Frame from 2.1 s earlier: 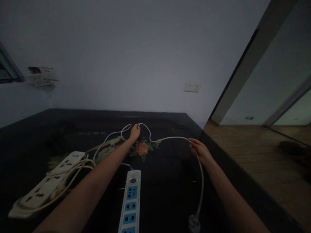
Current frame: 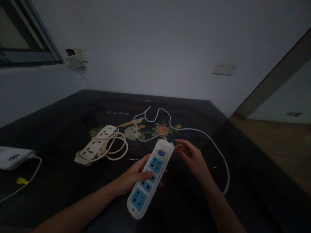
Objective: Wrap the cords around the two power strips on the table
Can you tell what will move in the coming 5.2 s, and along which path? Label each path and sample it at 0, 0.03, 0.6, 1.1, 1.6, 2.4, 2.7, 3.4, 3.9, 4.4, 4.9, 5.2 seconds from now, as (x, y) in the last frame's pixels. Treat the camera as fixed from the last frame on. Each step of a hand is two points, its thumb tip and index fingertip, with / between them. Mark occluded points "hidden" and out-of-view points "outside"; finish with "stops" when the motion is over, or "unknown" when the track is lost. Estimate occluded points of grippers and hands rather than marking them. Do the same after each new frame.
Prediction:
white power strip with blue sockets and cord: (151, 177) (151, 180) (150, 194) (148, 175) (147, 155) (150, 162) (148, 160) (151, 157) (151, 156) (148, 156) (146, 153) (145, 152)
left hand: (154, 174)/(158, 155) (153, 177)/(160, 160) (144, 198)/(164, 187) (148, 181)/(158, 162) (152, 161)/(150, 142) (154, 161)/(153, 151) (151, 159)/(151, 146) (152, 161)/(152, 147) (146, 150)/(155, 151) (142, 148)/(151, 150) (147, 154)/(148, 146) (146, 152)/(147, 146)
right hand: (177, 152)/(172, 143) (176, 153)/(173, 140) (164, 160)/(164, 157) (184, 143)/(187, 147) (176, 148)/(175, 154) (159, 162)/(161, 164) (163, 161)/(159, 155) (159, 173)/(149, 159) (150, 175)/(146, 157) (149, 174)/(144, 162) (153, 172)/(145, 160) (152, 173)/(145, 161)

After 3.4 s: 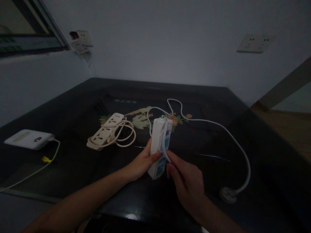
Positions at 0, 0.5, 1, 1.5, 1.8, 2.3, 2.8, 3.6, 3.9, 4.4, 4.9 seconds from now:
white power strip with blue sockets and cord: (160, 147) (159, 146) (156, 145) (155, 142) (153, 142) (153, 141) (157, 143) (154, 141) (154, 140) (153, 136) (151, 137)
left hand: (161, 151)/(161, 136) (154, 139)/(163, 140) (150, 137)/(160, 139) (156, 143)/(156, 135) (155, 142)/(156, 135) (155, 141)/(156, 136) (153, 139)/(161, 141) (155, 142)/(158, 138) (153, 139)/(159, 139) (148, 136)/(157, 137) (149, 137)/(157, 138)
right hand: (169, 164)/(158, 149) (159, 164)/(154, 147) (157, 164)/(152, 151) (162, 162)/(154, 150) (161, 162)/(154, 150) (159, 163)/(152, 151) (158, 163)/(152, 151) (156, 165)/(150, 152) (157, 164)/(153, 152) (157, 169)/(152, 162) (157, 167)/(152, 159)

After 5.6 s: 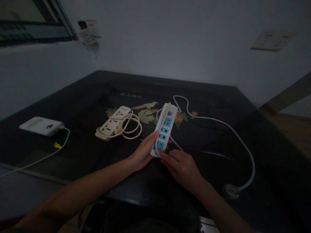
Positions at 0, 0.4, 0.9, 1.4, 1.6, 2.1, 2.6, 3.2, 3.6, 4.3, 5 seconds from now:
white power strip with blue sockets and cord: (164, 130) (165, 130) (166, 130) (168, 129) (169, 128) (173, 131) (171, 130) (157, 123) (170, 131) (179, 134) (178, 135)
left hand: (159, 132)/(166, 134) (162, 133)/(165, 134) (163, 134)/(167, 137) (162, 136)/(166, 138) (162, 136)/(166, 138) (161, 142)/(171, 141) (163, 136)/(167, 139) (159, 129)/(160, 129) (169, 145)/(169, 137) (177, 156)/(175, 145) (176, 152)/(175, 142)
right hand: (164, 159)/(158, 152) (164, 160)/(158, 153) (183, 155)/(185, 156) (195, 148)/(199, 153) (209, 146)/(214, 154) (216, 143)/(219, 147) (221, 144)/(224, 150) (189, 156)/(181, 145) (170, 146)/(172, 130) (176, 143)/(191, 121) (175, 147)/(181, 126)

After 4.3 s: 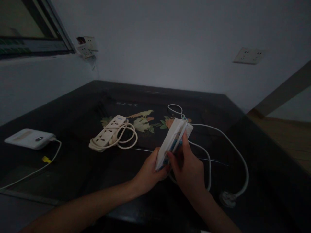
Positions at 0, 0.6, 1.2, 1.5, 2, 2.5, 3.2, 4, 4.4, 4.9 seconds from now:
white power strip with blue sockets and cord: (173, 142) (172, 143) (169, 143) (163, 140) (160, 140) (161, 142) (161, 141) (159, 95) (163, 84) (173, 94)
left hand: (172, 165)/(170, 153) (171, 161)/(170, 150) (163, 152)/(168, 146) (160, 148)/(163, 144) (157, 145)/(161, 143) (155, 143)/(163, 145) (158, 144)/(163, 142) (150, 104)/(161, 106) (155, 89)/(163, 95) (161, 96)/(170, 101)
right hand: (170, 152)/(183, 130) (169, 155)/(174, 135) (165, 159)/(165, 140) (155, 165)/(160, 153) (161, 165)/(155, 152) (160, 167)/(153, 156) (160, 168)/(153, 156) (225, 115)/(229, 129) (264, 107)/(258, 124) (249, 106)/(248, 121)

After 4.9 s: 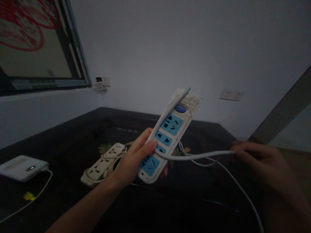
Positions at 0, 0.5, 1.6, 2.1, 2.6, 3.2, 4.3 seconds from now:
white power strip with blue sockets and cord: (168, 135) (214, 207) (173, 146) (175, 143) (176, 140) (176, 140) (180, 147)
left hand: (158, 141)/(165, 141) (183, 203)/(190, 184) (170, 156)/(166, 146) (169, 150)/(165, 139) (169, 148)/(173, 144) (171, 147)/(175, 148) (177, 160)/(175, 156)

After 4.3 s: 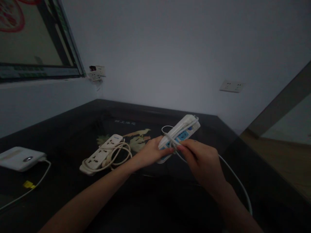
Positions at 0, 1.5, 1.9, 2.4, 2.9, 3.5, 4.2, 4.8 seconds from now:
white power strip with blue sockets and cord: (177, 137) (173, 125) (174, 125) (175, 122) (193, 178) (177, 164) (166, 143) (170, 138)
left hand: (175, 149)/(173, 145) (168, 141)/(169, 139) (168, 141)/(169, 137) (155, 140)/(167, 138) (163, 187)/(171, 174) (164, 173)/(164, 161) (155, 146)/(157, 138) (156, 141)/(160, 132)
right hand: (180, 145)/(177, 150) (177, 145)/(173, 147) (176, 144)/(176, 152) (193, 149)/(197, 156) (184, 154)/(189, 159) (172, 153)/(177, 157) (176, 152)/(172, 156) (164, 151)/(166, 160)

